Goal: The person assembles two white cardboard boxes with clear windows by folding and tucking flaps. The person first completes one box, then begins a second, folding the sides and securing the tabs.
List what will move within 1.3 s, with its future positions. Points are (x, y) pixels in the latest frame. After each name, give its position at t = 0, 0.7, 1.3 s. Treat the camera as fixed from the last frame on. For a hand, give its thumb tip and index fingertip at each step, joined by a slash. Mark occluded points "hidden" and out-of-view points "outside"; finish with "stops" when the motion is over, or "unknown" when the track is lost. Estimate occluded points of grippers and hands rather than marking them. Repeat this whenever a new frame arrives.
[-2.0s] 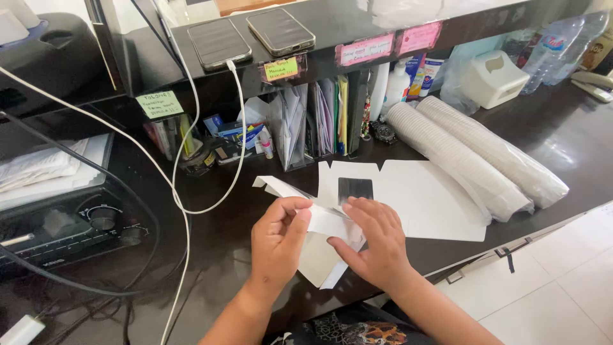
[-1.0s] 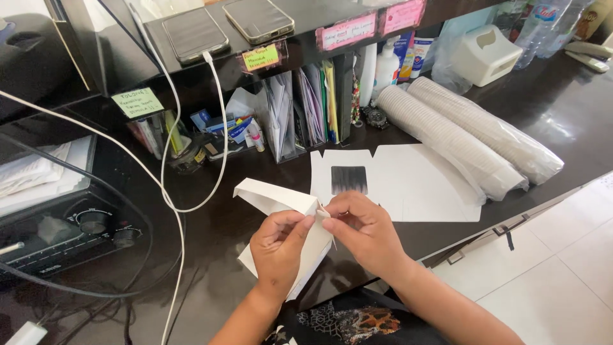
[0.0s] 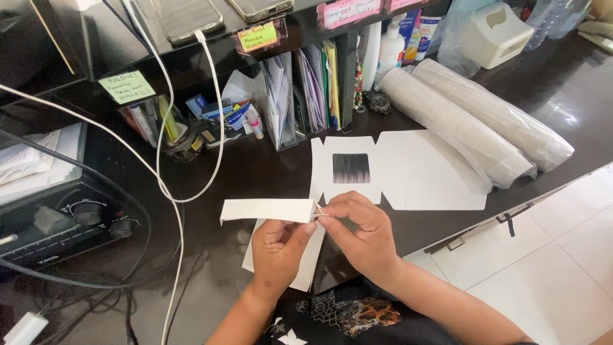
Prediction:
white cardboard box with clear window: (276, 230) (273, 235) (275, 216)

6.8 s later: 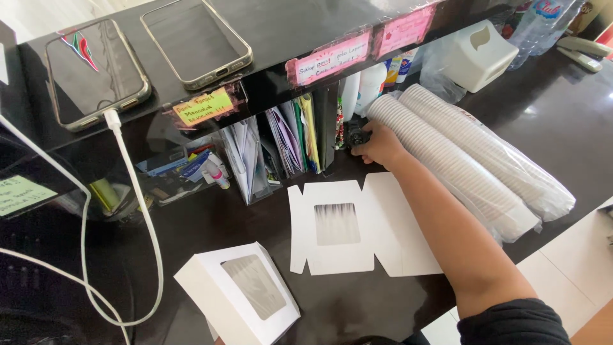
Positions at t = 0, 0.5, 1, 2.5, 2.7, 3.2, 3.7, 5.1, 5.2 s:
white cardboard box with clear window: hidden hidden (252, 290) (308, 328) (304, 318) (291, 312) (308, 328) (327, 301) (328, 303)
right hand: (352, 149)/(367, 132) (361, 136)/(367, 116) (367, 157)/(370, 131) (335, 287)/(326, 277) (318, 290)/(315, 290) (318, 283)/(313, 283) (298, 295)/(303, 296) (331, 283)/(335, 286) (331, 283)/(334, 281)

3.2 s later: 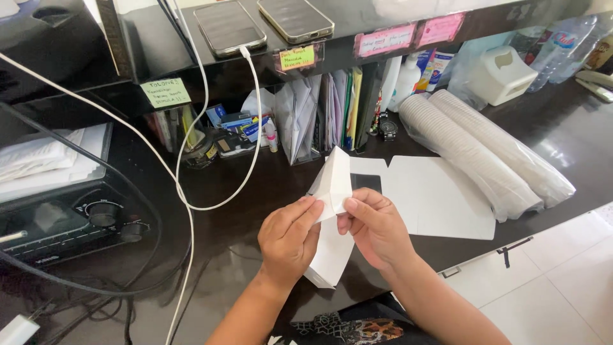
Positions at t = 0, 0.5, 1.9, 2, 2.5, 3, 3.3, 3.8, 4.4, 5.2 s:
white cardboard box with clear window: (330, 218) (341, 234) (356, 225) (356, 225) (359, 225) (367, 230) (370, 232) (373, 238) (373, 245) (367, 233)
left hand: (317, 219)/(318, 204) (328, 219)/(321, 215) (333, 214)/(331, 212) (334, 215)/(331, 212) (336, 221)/(336, 217) (346, 231)/(345, 224) (345, 231)/(346, 226) (342, 228)/(345, 226) stops
right hand: (353, 203)/(349, 202) (333, 218)/(337, 218) (359, 216)/(362, 219) (359, 216)/(362, 215) (356, 220)/(362, 223) (359, 229)/(363, 230) (360, 231)/(359, 224) (357, 241)/(354, 223) (352, 238)/(349, 230) (358, 233)/(360, 231)

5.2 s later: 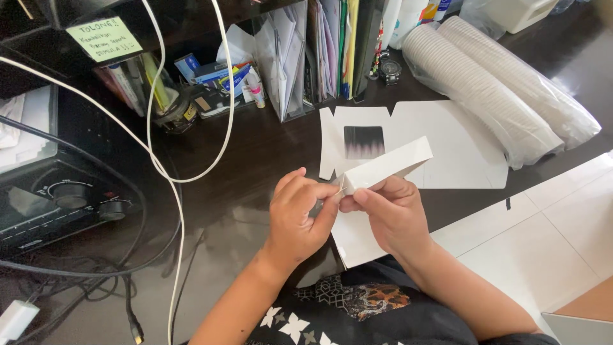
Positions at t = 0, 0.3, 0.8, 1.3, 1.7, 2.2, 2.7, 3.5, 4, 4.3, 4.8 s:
white cardboard box with clear window: (369, 196) (374, 199) (372, 204) (368, 196) (372, 200) (375, 206) (373, 201) (375, 200) (378, 194) (375, 197) (336, 230)
left hand: (339, 191)/(339, 191) (342, 195)/(341, 196) (341, 195)/(340, 196) (343, 193)/(340, 192) (342, 193)/(341, 191) (341, 195)/(341, 197) (342, 196)/(342, 199) (345, 195)/(345, 194) (359, 219)/(334, 203) (345, 200)/(324, 162) (301, 178)/(294, 148)
right hand: (359, 196)/(360, 194) (361, 199)/(356, 187) (363, 206)/(355, 195) (366, 191)/(366, 193) (362, 196)/(356, 190) (364, 202)/(358, 193) (365, 198)/(362, 193) (354, 193)/(351, 190) (356, 209)/(345, 205) (354, 196)/(334, 213) (375, 270)/(391, 222)

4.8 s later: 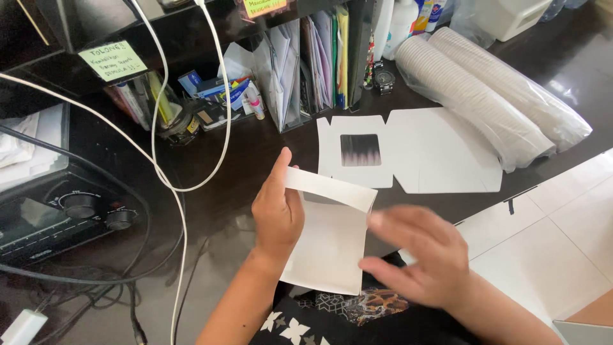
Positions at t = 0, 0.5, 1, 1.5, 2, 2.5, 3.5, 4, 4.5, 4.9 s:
white cardboard box with clear window: (326, 228) (335, 213) (335, 234) (323, 223) (314, 261) (330, 254) (332, 243) (333, 239) (331, 229) (333, 226)
left hand: (293, 181)/(285, 152) (304, 177)/(291, 138) (302, 262)/(317, 246) (295, 275)/(287, 252) (300, 244)/(297, 228) (313, 243)/(320, 229) (304, 215)/(314, 208) (307, 212)/(315, 205) (348, 287)/(324, 236) (349, 264)/(349, 260)
right hand: (360, 263)/(373, 217) (372, 180)/(372, 154) (384, 228)/(368, 221) (369, 255)/(352, 229) (346, 310)/(336, 243) (358, 262)/(339, 191) (353, 225)/(327, 187) (356, 222)/(331, 198) (351, 211)/(332, 211) (351, 203)/(329, 221)

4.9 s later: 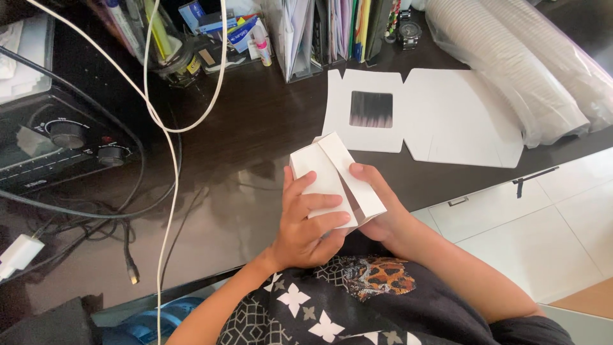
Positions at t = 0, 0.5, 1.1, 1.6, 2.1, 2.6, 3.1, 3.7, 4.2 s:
white cardboard box with clear window: (335, 182) (333, 181) (328, 194) (296, 168) (198, 141) (198, 115) (207, 108) stops
left hand: (347, 224)/(348, 219) (350, 221)/(353, 220) (320, 229)/(272, 161) (257, 183)/(233, 153) (168, 166)/(153, 166) (244, 132)/(218, 97) (355, 134)/(322, 99) (345, 141)/(325, 110) (341, 146)/(315, 112)
right hand: (358, 160)/(332, 177) (356, 169)/(331, 176) (342, 206)/(331, 136) (334, 175)/(360, 111) (305, 201)/(299, 164) (385, 170)/(409, 124) (468, 142)/(484, 111) (449, 156)/(469, 128) (441, 165)/(468, 136)

